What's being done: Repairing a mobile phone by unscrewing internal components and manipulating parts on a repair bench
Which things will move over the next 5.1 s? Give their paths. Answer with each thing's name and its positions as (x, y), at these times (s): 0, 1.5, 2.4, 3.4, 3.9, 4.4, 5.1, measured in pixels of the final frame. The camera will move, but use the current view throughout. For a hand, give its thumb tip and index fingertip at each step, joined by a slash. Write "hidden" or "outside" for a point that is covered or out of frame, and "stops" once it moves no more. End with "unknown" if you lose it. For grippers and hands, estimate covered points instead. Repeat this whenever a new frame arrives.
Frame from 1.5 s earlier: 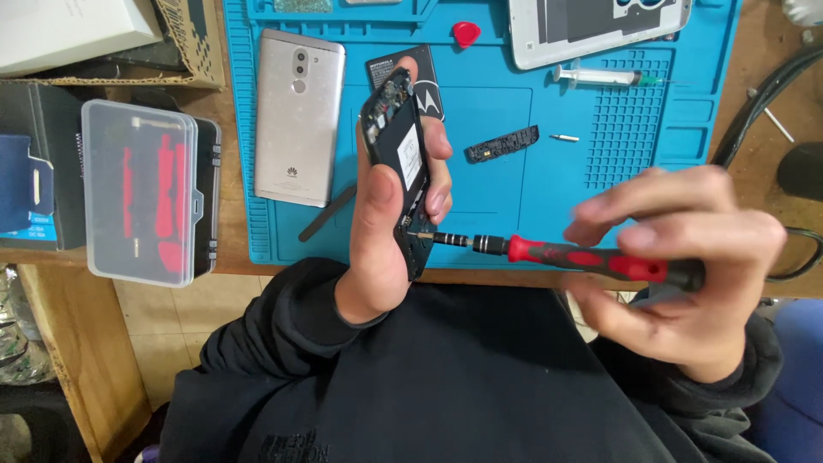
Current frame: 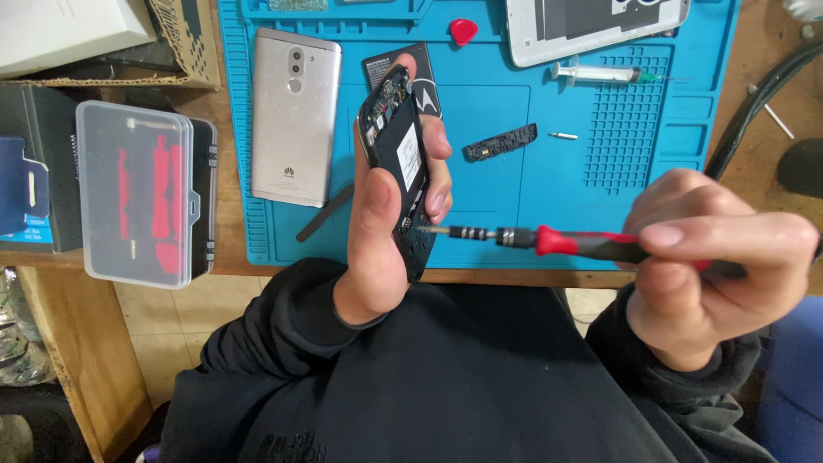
opened black smartphone: (399, 167) (423, 226) stops
red and black precision screwdriver: (585, 246) (634, 178) (629, 188) (652, 147) (567, 150) (562, 185) (551, 183)
black curved tweezers: (325, 212) (325, 212) (320, 226) (318, 190) (337, 122) (393, 133) (417, 142)
left hand: (380, 176)/(399, 77) (413, 267)/(373, 194) (342, 203)/(337, 209) (357, 183)/(374, 175) (365, 117)/(391, 92) (420, 135)/(455, 99) (432, 143)/(467, 112)
right hand: (664, 263)/(666, 235) (719, 176)/(716, 157) (738, 183)/(709, 168) (660, 177)/(697, 159) (592, 195)/(600, 157) (585, 221)/(589, 190) (574, 220)/(584, 192)

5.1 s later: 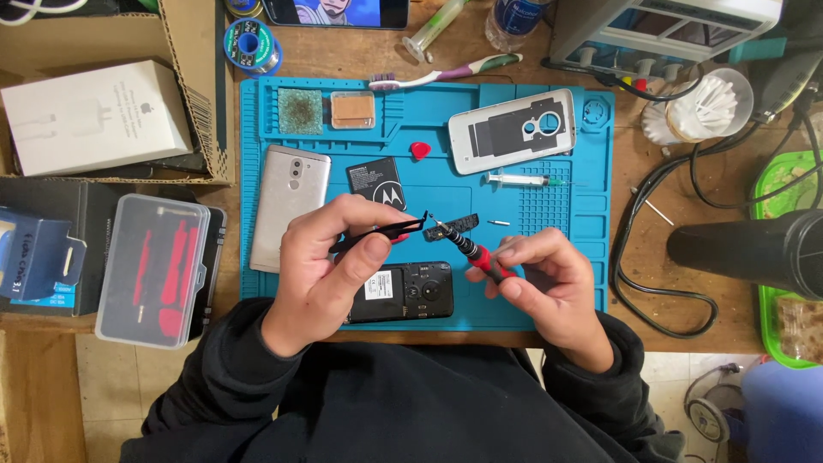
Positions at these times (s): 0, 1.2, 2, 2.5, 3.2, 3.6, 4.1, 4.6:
red and black precision screwdriver: (482, 258) (479, 261) (490, 261) (489, 260) (488, 258) (488, 258) (489, 258) (546, 226)
black curved tweezers: (373, 235) (371, 237) (372, 248) (374, 250) (373, 247) (371, 247) (369, 245) (307, 219)
left hand: (387, 233)/(412, 214) (384, 232)/(405, 219) (389, 244)/(412, 235) (385, 248)/(409, 238) (385, 248)/(406, 238) (387, 247)/(405, 237) (388, 243)/(406, 233) (317, 219)/(330, 208)
right hand: (500, 285)/(505, 265) (498, 286)/(501, 266) (536, 270)/(516, 259) (537, 267)/(517, 257) (538, 267)/(518, 257) (537, 266)/(518, 258) (539, 266)/(519, 258) (583, 244)/(575, 233)

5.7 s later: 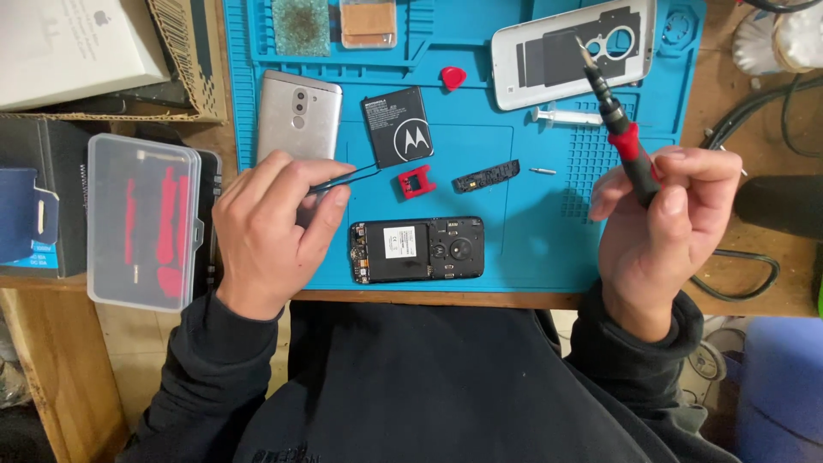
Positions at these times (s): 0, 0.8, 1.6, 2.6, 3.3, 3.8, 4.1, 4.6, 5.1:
red and black precision screwdriver: (622, 135) (633, 168) (589, 182) (598, 184) (592, 184) (609, 182) (651, 177) (662, 173) (645, 240)
black curved tweezers: (329, 184) (338, 201) (344, 144) (328, 115) (358, 192) (353, 188) (345, 214) (333, 251) (333, 244)
left hand: (341, 181)/(346, 170) (360, 201)/(362, 182) (367, 140)/(357, 116) (340, 106)/(342, 95) (370, 184)/(385, 173) (359, 184)/(368, 177) (394, 280)/(370, 207) (376, 284)/(352, 218) (374, 287)/(351, 220)
right hand: (672, 189)/(671, 171) (650, 183)/(679, 166) (604, 203)/(629, 183) (612, 201)/(639, 181) (601, 201)/(632, 179) (623, 203)/(655, 177) (675, 213)/(704, 195) (651, 225)/(705, 221) (693, 261)/(706, 243)

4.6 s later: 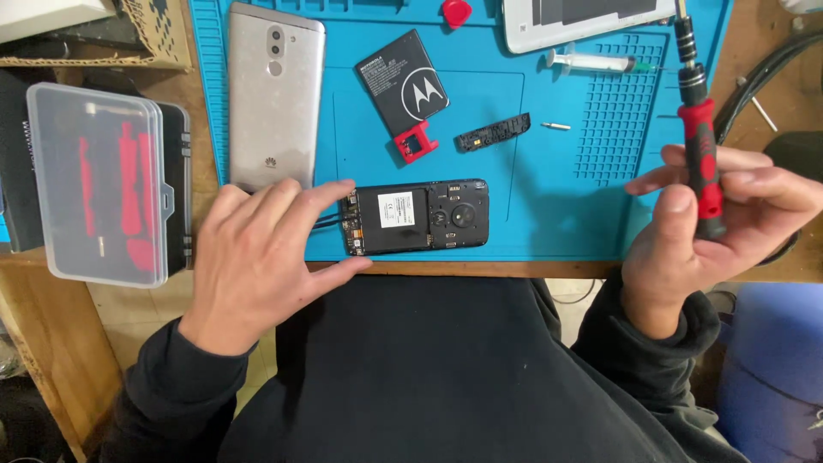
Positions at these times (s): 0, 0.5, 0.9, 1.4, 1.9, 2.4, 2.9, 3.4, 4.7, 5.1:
opened black smartphone: (415, 217) (414, 217) (414, 219) (415, 223) (423, 209) (434, 198) (439, 211) (426, 214) stops
red and black precision screwdriver: (698, 129) (670, 207) (652, 192) (648, 185) (645, 185) (646, 184) (643, 185) (644, 196) (639, 189) (633, 186)
black curved tweezers: (321, 223) (321, 214) (323, 228) (330, 227) (334, 208) (336, 202) (356, 201) (346, 204) stops
left hand: (370, 257)/(341, 185) (368, 260)/(340, 187) (366, 268)/(339, 193) (366, 262)/(337, 193) (375, 257)/(365, 169) (381, 239)/(359, 164) (404, 259)/(390, 145) (388, 265)/(378, 165) stops
right hand: (682, 190)/(743, 185) (727, 230)/(739, 209) (700, 209)/(716, 183) (692, 206)/(711, 184) (703, 207)/(704, 181) (713, 207)/(701, 175) (715, 191)/(717, 182) (662, 194)/(701, 194) (681, 172)/(655, 183) (690, 187)/(663, 158)

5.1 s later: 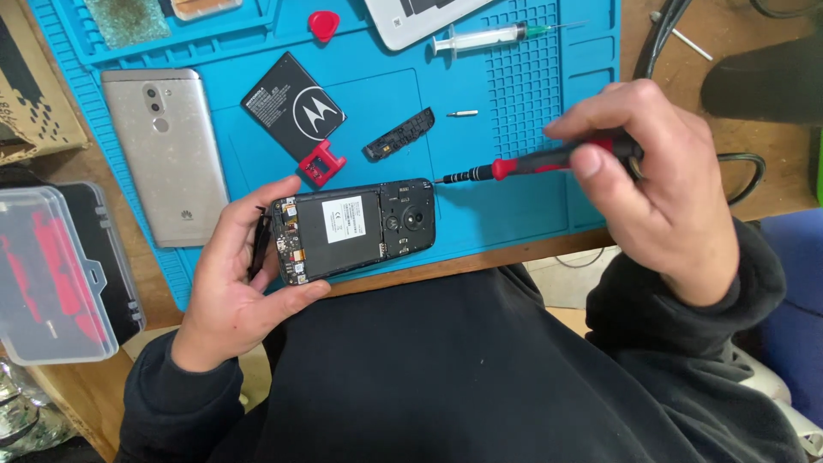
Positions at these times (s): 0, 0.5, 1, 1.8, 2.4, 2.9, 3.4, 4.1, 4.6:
red and black precision screwdriver: (534, 163) (541, 159) (544, 160) (531, 170) (533, 170) (525, 177) (520, 173) (559, 201) (547, 198)
right hand: (581, 155)/(562, 125) (590, 126)/(574, 113) (599, 128)/(579, 116) (549, 150)/(534, 145) (544, 158)/(527, 104) (532, 188)/(517, 147) (535, 183)/(510, 138) (587, 184)/(591, 170) (562, 184)/(569, 166)

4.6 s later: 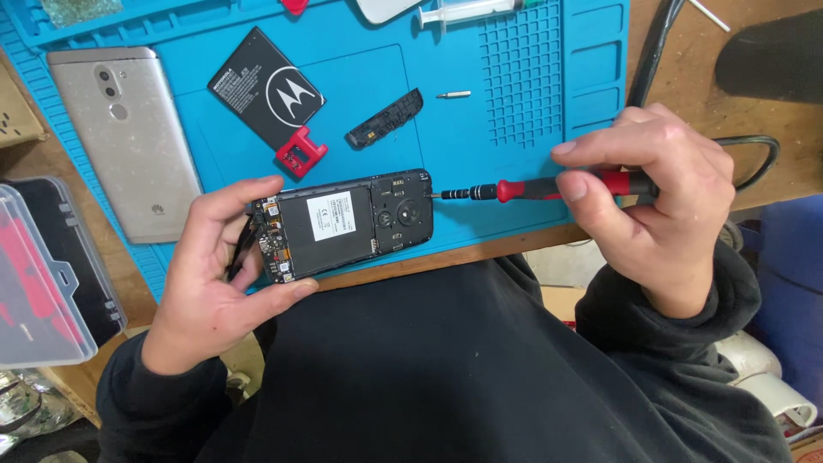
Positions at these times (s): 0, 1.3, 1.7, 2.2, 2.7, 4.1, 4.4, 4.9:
red and black precision screwdriver: (547, 188) (519, 216) (522, 202) (516, 213) (520, 208) (521, 207) (527, 200) (528, 204)
right hand: (563, 173)/(571, 153) (473, 284)/(498, 180) (498, 213)/(515, 160) (513, 240)/(502, 186) (535, 211)/(526, 180) (502, 216)/(520, 187) (515, 214)/(528, 165) (537, 218)/(536, 164)

